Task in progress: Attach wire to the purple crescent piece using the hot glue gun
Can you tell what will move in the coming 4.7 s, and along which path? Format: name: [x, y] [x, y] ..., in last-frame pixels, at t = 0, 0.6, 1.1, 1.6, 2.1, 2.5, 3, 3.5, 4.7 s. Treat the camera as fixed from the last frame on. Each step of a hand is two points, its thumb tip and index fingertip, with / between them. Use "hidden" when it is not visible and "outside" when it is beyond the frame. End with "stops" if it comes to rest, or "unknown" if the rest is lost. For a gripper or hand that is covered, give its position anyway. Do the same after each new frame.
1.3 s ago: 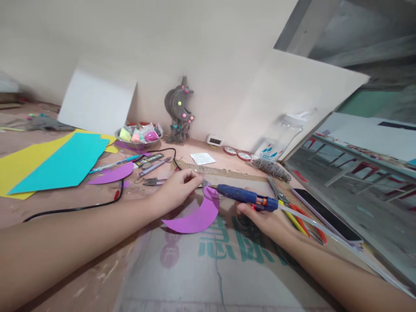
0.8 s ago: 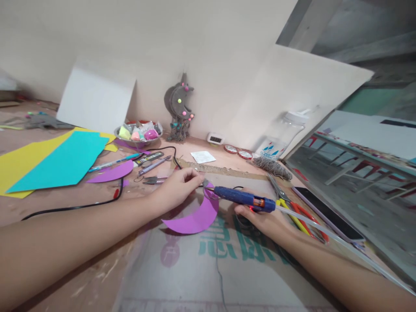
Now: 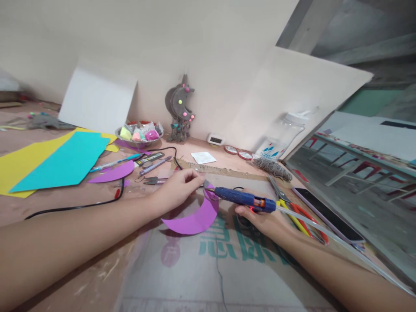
blue hot glue gun: [244, 199] [244, 199] [244, 199] [244, 199] [244, 198] [245, 196] [245, 194] [246, 190] [222, 149]
gray yarn strand: [213, 198] [212, 198] [212, 198] [212, 198] [212, 199] [212, 201] [212, 200] [214, 203] [219, 207]
right hand: [234, 206]/[243, 209] [233, 206]/[242, 208] [233, 205]/[243, 209] [232, 205]/[241, 207] [233, 204]/[243, 207] [236, 201]/[239, 205] [235, 199]/[241, 206] [238, 194]/[242, 207] [216, 154]/[221, 161]

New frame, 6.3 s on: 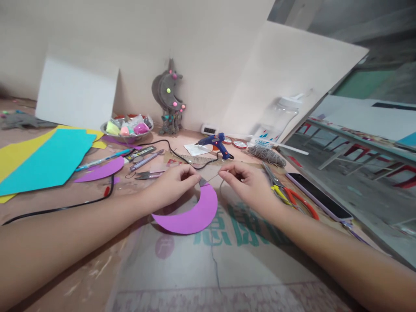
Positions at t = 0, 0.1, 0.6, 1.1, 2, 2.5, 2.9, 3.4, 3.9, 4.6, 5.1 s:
purple crescent with yarn-wrapped tip: [198, 219] [197, 218] [196, 218] [196, 220] [200, 230] [204, 223] [204, 210] [208, 217] [211, 216] [205, 236] [205, 238]
small metal thread snips: [148, 175] [148, 175] [148, 175] [148, 175] [148, 175] [148, 175] [148, 175] [148, 175] [148, 175] [148, 175] [162, 153]
gray yarn strand: [219, 176] [219, 177] [219, 178] [213, 186] [211, 186] [214, 179] [214, 248] [215, 255] [214, 252] [217, 183] [217, 182]
left hand: [201, 176]/[195, 184] [201, 175]/[194, 184] [200, 176]/[196, 184] [202, 177]/[197, 185] [203, 184]/[199, 192] [205, 180]/[198, 187] [199, 168]/[192, 178] [200, 167]/[199, 181] [201, 172]/[194, 186] [202, 188]/[201, 199] [202, 188]/[199, 200]
right hand: [219, 173]/[218, 176] [221, 175]/[221, 179] [229, 178]/[217, 164] [212, 186]/[211, 184] [211, 185]/[211, 187] [216, 179]/[212, 176] [215, 180]/[220, 193] [215, 181]/[222, 194] [216, 180]/[223, 194] [170, 171]/[166, 168] [165, 157]/[162, 156]

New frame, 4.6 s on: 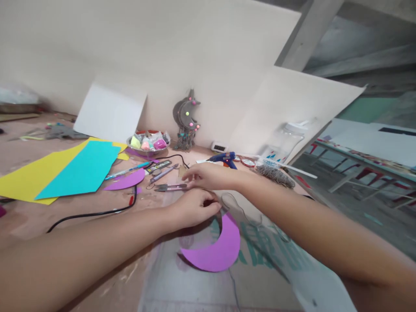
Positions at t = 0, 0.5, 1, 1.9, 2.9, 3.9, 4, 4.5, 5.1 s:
purple crescent with yarn-wrapped tip: [222, 253] [222, 255] [221, 255] [221, 260] [223, 257] [224, 258] [224, 259] [225, 261] [217, 266]
small metal thread snips: [170, 187] [184, 170] [243, 206] [235, 215] [245, 222] [248, 225] [247, 225] [248, 226] [241, 217]
left hand: [219, 205]/[216, 215] [219, 205]/[215, 216] [222, 208]/[216, 219] [222, 211]/[218, 222] [222, 206]/[215, 217] [221, 210]/[220, 217] [222, 211]/[220, 217] [220, 209]/[217, 217] [223, 213]/[216, 221]
right hand: [189, 186]/[184, 183] [185, 173]/[182, 172] [248, 209]/[235, 200] [240, 216]/[229, 210] [235, 228]/[236, 222] [237, 225]/[238, 229] [237, 225]/[238, 229] [237, 225]/[238, 229] [244, 220]/[235, 212]

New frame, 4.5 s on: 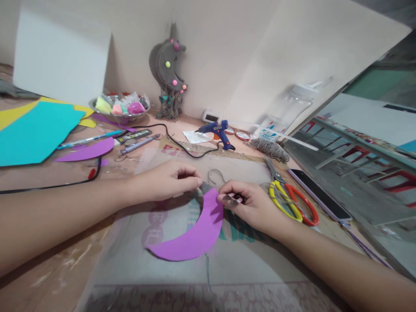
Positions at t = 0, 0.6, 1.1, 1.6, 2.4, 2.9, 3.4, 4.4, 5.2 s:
purple crescent with yarn-wrapped tip: [201, 237] [191, 242] [191, 247] [189, 246] [188, 246] [191, 244] [190, 249] [192, 245] [191, 250]
small metal thread snips: [231, 200] [223, 191] [216, 196] [215, 195] [214, 195] [215, 194] [214, 194] [216, 192] [212, 195]
left hand: [201, 182]/[197, 191] [203, 186]/[196, 195] [204, 190]/[198, 197] stops
right hand: [220, 199]/[220, 203] [228, 194]/[219, 186] [221, 196]/[216, 189] [221, 195]/[216, 189] [220, 196]/[215, 190] [220, 197]/[214, 189] [219, 197]/[214, 188] [222, 196]/[216, 188] [217, 198]/[213, 191]

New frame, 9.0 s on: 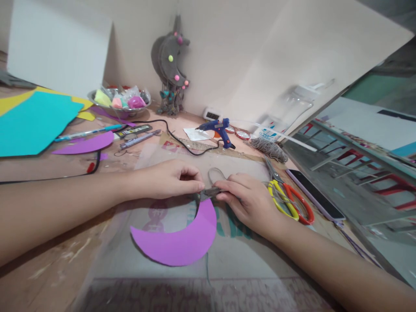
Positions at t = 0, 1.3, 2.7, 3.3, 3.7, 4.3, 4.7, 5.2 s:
purple crescent with yarn-wrapped tip: [190, 244] [190, 243] [191, 244] [196, 223] [196, 224] [195, 224] [196, 231] [199, 232]
small metal thread snips: [213, 192] [213, 193] [214, 193] [234, 200] [231, 203] [229, 205] [229, 206] [231, 204]
left hand: [204, 187]/[195, 194] [206, 188]/[195, 196] [205, 188]/[195, 195] [205, 172]/[198, 182] [205, 182]/[195, 190] [207, 182]/[206, 185] [206, 175]/[197, 187] [207, 179]/[198, 188]
right hand: [218, 195]/[214, 188] [217, 196]/[213, 189] [219, 194]/[215, 189] [219, 196]/[221, 204] [214, 198]/[219, 208] [214, 202]/[217, 209] [214, 202]/[216, 209] [218, 200]/[221, 208]

